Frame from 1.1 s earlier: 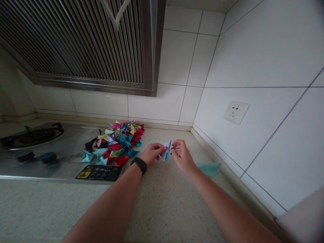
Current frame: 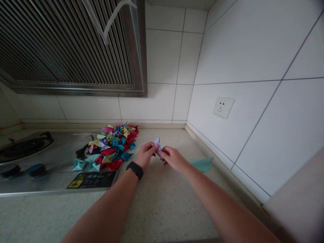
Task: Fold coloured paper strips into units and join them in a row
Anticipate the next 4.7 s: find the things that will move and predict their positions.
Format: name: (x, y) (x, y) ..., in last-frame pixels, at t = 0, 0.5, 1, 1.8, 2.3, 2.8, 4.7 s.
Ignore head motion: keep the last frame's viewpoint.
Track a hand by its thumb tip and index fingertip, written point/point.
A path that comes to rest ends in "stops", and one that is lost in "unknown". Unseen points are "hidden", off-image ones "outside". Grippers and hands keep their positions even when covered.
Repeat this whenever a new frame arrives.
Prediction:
lavender and blue joined paper units: (158, 148) (166, 144) (190, 142) (191, 143) (194, 143) (196, 142) (194, 140)
left hand: (159, 146)/(156, 151) (167, 147)/(167, 150) (192, 143)/(190, 145) (191, 141)/(187, 141) (193, 143)/(190, 142) (195, 139)/(191, 141) (189, 138)/(188, 140)
right hand: (160, 152)/(162, 157) (169, 150)/(170, 156) (213, 130)/(209, 131) (218, 128)/(215, 131) (217, 129)/(213, 131) (216, 129)/(213, 131) (219, 129)/(216, 131)

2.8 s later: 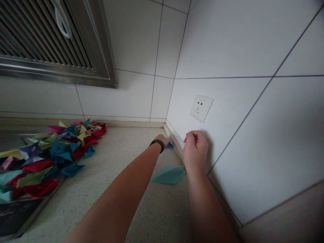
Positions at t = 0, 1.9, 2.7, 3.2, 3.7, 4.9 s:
teal folded paper unit: (89, 152) (89, 152) (89, 152) (89, 152) (91, 151) (128, 169)
left hand: (171, 140)/(167, 142) (164, 140)/(164, 142) (114, 191)/(117, 192) (81, 155)/(87, 151) (85, 155)/(87, 152) (108, 177)/(116, 176)
right hand: (190, 134)/(186, 136) (193, 134)/(190, 136) (122, 180)/(117, 175) (123, 183)/(118, 176) (122, 184)/(117, 181) (124, 184)/(121, 166)

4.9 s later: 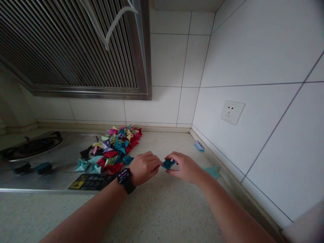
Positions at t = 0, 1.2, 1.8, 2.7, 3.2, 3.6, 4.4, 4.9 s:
teal folded paper unit: (169, 163) (166, 163) (165, 163) (165, 169) (165, 168) (165, 169) (162, 164) (162, 162)
left hand: (159, 165)/(163, 166) (163, 167)/(164, 164) (163, 165)/(161, 166) (163, 165)/(162, 172) (162, 162)/(164, 171) (162, 162)/(164, 173) (161, 160)/(162, 170) (161, 159)/(161, 170)
right hand: (169, 172)/(165, 159) (165, 165)/(166, 162) (166, 165)/(166, 165) (164, 167)/(163, 173) (164, 169)/(162, 175) (164, 170)/(167, 175) (164, 171)/(163, 174) (165, 169)/(167, 173)

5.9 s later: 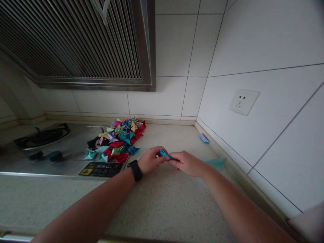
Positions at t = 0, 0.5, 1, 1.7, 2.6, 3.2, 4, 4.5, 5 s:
teal folded paper unit: (167, 155) (168, 157) (170, 154) (171, 154) (169, 154) (169, 155) (170, 157) (168, 161) (167, 163)
left hand: (170, 158)/(168, 157) (170, 159)/(167, 159) (167, 155)/(168, 156) (167, 153)/(171, 153) (167, 154)/(168, 151) (168, 157)/(168, 156) (169, 157)/(168, 157) (165, 163)/(165, 161) (165, 165)/(165, 165)
right hand: (170, 163)/(171, 166) (172, 163)/(175, 168) (173, 157)/(173, 161) (172, 155)/(171, 156) (172, 155)/(170, 155) (170, 158)/(170, 158) (171, 158)/(171, 161) (172, 162)/(170, 162) (171, 166)/(170, 165)

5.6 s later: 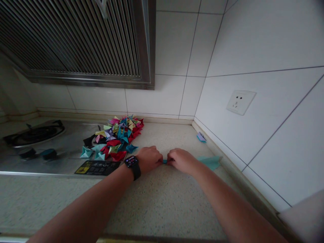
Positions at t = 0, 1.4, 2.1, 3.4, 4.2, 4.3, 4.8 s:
teal folded paper unit: (165, 161) (166, 162) (167, 161) (168, 154) (166, 149) stops
left hand: (162, 162)/(162, 163) (165, 162)/(165, 162) (164, 162)/(164, 162) (166, 157)/(165, 157) (166, 148)/(166, 151) (166, 148)/(166, 152) (168, 151)/(166, 154)
right hand: (169, 163)/(169, 163) (169, 163)/(167, 162) (170, 164)/(168, 163) (169, 156)/(168, 154) (168, 147)/(168, 149) (167, 147)/(167, 149) (168, 144)/(168, 147)

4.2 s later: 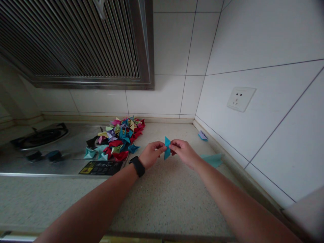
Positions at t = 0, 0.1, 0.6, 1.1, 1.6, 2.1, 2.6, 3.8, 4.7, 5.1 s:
teal folded paper unit: (167, 148) (167, 148) (168, 146) (166, 150) (166, 150) (167, 151) (173, 156) hidden hidden hidden
left hand: (167, 147)/(167, 150) (168, 147)/(167, 151) (169, 150)/(167, 153) (172, 155)/(172, 162) (175, 158)/(172, 165) (173, 154)/(170, 165) (172, 156)/(171, 165) (164, 162)/(170, 167) (134, 150)/(137, 142) (135, 152)/(137, 146)
right hand: (169, 146)/(169, 148) (169, 146)/(168, 148) (169, 143)/(169, 146) (169, 146)/(171, 154) (168, 147)/(171, 157) (169, 145)/(169, 156) (170, 147)/(172, 156) (173, 150)/(178, 157) (173, 154)/(179, 160) (173, 156)/(178, 161)

